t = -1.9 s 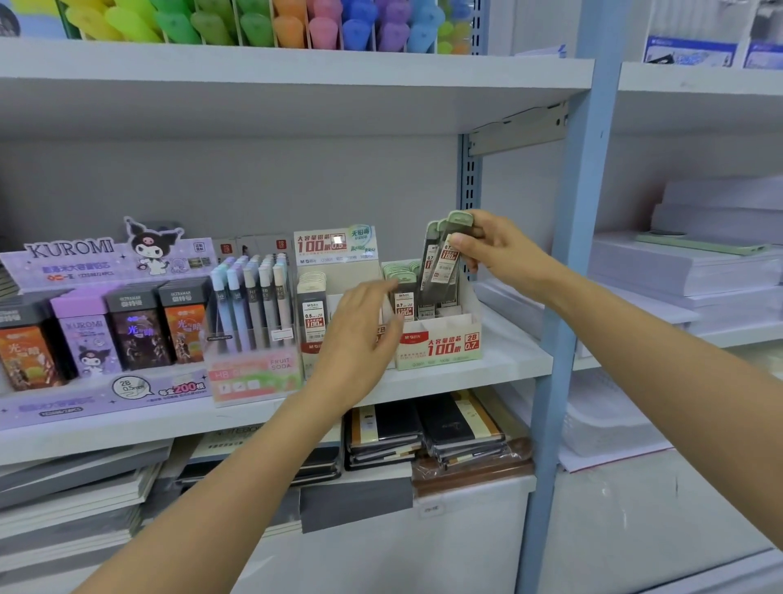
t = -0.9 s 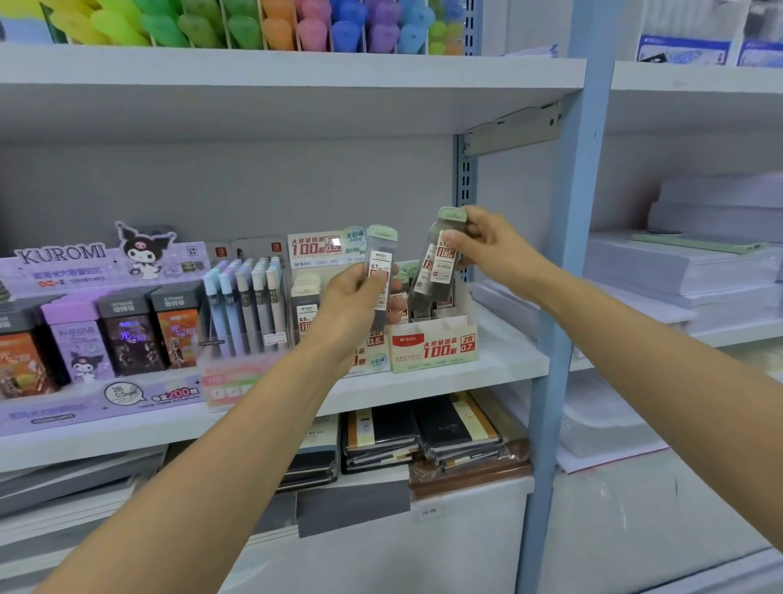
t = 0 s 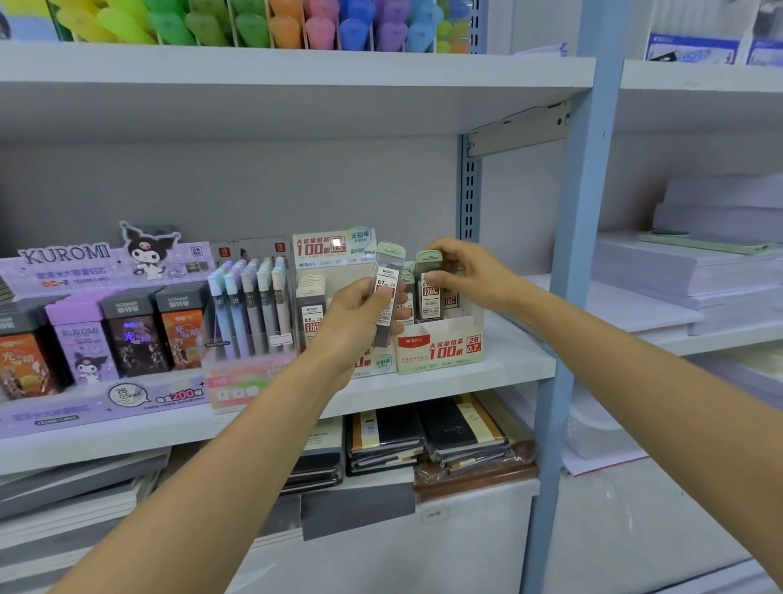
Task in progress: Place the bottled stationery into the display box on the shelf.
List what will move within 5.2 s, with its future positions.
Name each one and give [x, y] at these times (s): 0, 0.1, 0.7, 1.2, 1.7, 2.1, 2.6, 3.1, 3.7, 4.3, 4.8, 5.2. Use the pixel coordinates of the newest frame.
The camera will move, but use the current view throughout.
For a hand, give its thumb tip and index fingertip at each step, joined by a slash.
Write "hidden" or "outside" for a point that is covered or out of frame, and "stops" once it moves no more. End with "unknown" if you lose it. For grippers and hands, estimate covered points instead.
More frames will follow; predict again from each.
green-capped pencil lead case: [387, 291] [387, 291] [428, 288] [470, 243] [455, 285] [451, 294] stops
left hand: [384, 282]/[398, 282] [385, 283]/[401, 284] [431, 281]/[440, 277] [428, 351]/[438, 304] [427, 355]/[439, 299] [422, 361]/[430, 298] outside outside outside outside outside outside
right hand: [426, 278]/[420, 265] [422, 279]/[422, 255] [433, 253]/[424, 239] [480, 214]/[471, 206] [456, 259]/[447, 252] [453, 266]/[448, 258] outside outside outside outside outside outside

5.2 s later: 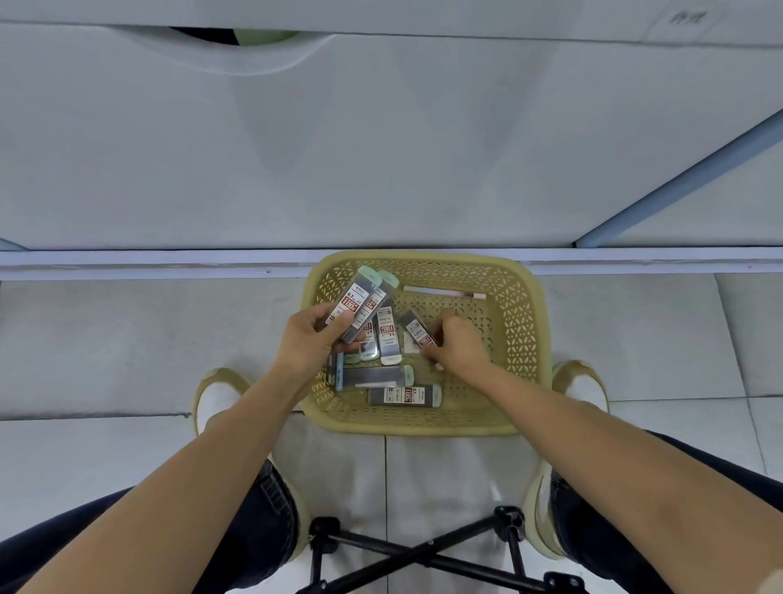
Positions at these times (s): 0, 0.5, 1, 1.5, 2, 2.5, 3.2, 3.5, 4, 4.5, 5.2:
green-capped pencil lead case: [371, 305] [394, 236] hidden hidden hidden hidden hidden hidden hidden hidden hidden
green-capped pencil lead case: [352, 299] [364, 231] hidden hidden hidden hidden hidden hidden hidden hidden hidden
white-capped pencil lead case: [418, 333] [447, 228] outside hidden hidden hidden hidden hidden hidden hidden hidden
left hand: [351, 313]/[357, 308] [364, 251]/[379, 244] outside unknown
right hand: [425, 350]/[438, 337] [448, 218]/[439, 201] unknown

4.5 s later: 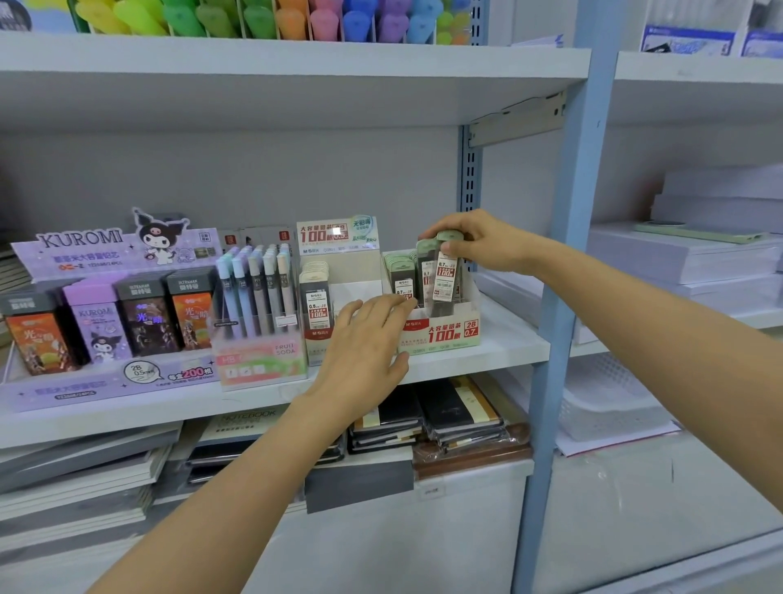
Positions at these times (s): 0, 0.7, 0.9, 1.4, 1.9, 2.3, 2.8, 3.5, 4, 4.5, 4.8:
left hand: [407, 344]/[415, 290] [405, 347]/[414, 295] [404, 350]/[414, 297] [359, 433]/[379, 409] outside outside outside outside outside outside outside
right hand: [443, 243]/[422, 239] [456, 240]/[439, 240] [455, 251]/[446, 245] [428, 340]/[414, 335] outside outside outside outside outside outside outside

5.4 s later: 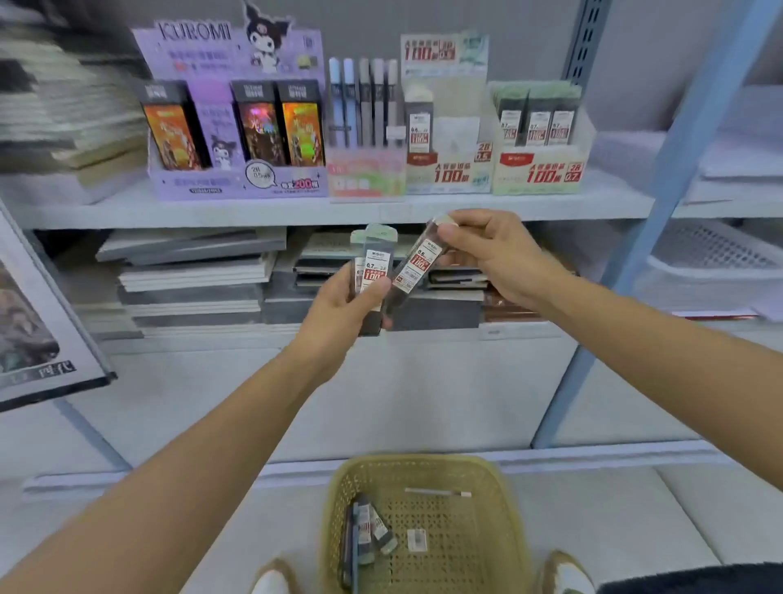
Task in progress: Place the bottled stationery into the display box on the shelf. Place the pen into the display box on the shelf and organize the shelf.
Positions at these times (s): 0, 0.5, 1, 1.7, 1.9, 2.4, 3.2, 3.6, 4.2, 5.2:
green-capped pencil lead case: [374, 272] [384, 129] [387, 111] [459, 119] [532, 71] [596, 92] [578, 106] [583, 107] hidden hidden
green-capped pencil lead case: [360, 272] [366, 120] [370, 100] [445, 106] [530, 49] [587, 67] [564, 84] [574, 83] [601, 76] hidden
white-capped pencil lead case: [418, 261] [486, 67] [443, 125] [444, 120] stops
left hand: [385, 277]/[391, 271] [394, 136]/[399, 143] [397, 119]/[406, 121] [476, 126]/[472, 122] [502, 118]/[488, 95] [552, 115]/[562, 106] [530, 115]/[542, 101] [545, 109]/[554, 102] [519, 174]/[539, 127] [340, 495]/[348, 468]
right hand: [440, 231]/[429, 229] [504, 10]/[496, 21] [445, 96]/[437, 84] [456, 88]/[443, 89] [542, 38]/[532, 50] [605, 53]/[581, 58] [581, 76]/[566, 69] [580, 55]/[569, 57] [600, 59]/[597, 52] [388, 452]/[390, 455]

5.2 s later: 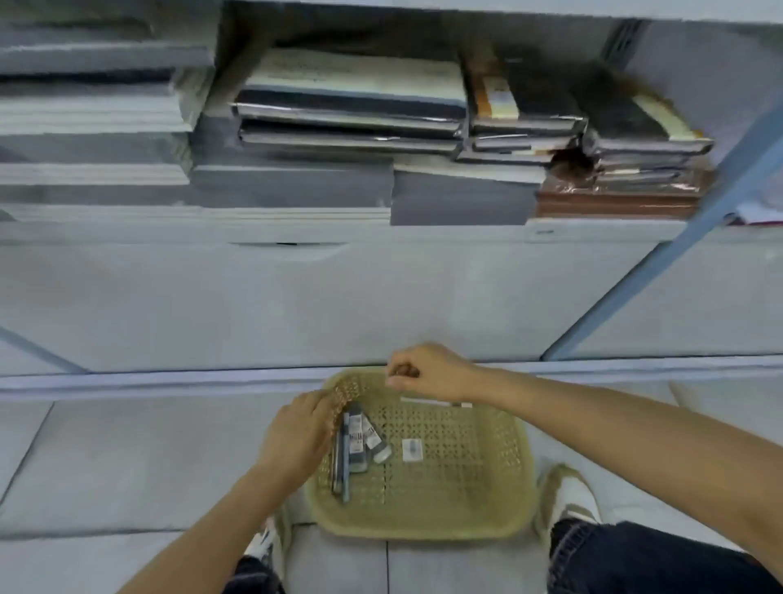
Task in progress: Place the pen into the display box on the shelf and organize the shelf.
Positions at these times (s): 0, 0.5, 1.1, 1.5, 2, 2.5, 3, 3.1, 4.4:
green-capped pencil lead case: [371, 435] [354, 429] [307, 410] [293, 422] [309, 388] [335, 319] [402, 176] [457, 75] outside
green-capped pencil lead case: [356, 438] [328, 422] [295, 403] [289, 425] [292, 390] [311, 318] [346, 188] [371, 102] outside
pair of green-capped lead cases: [338, 459] [338, 459] [338, 459] [337, 457] [360, 413] [394, 335] [483, 145] [542, 62] outside
left hand: [328, 423]/[337, 392] [316, 456]/[325, 421] [300, 397]/[314, 397] [302, 422]/[303, 430] [324, 396]/[316, 397] [362, 325]/[358, 326] [441, 210]/[424, 197] [485, 109]/[454, 119] outside
right hand: [386, 380]/[388, 380] [346, 442]/[363, 425] [326, 407]/[330, 401] [324, 458]/[332, 456] [355, 407]/[343, 410] [401, 331]/[384, 312] [509, 124]/[496, 68] [570, 35]/outside outside

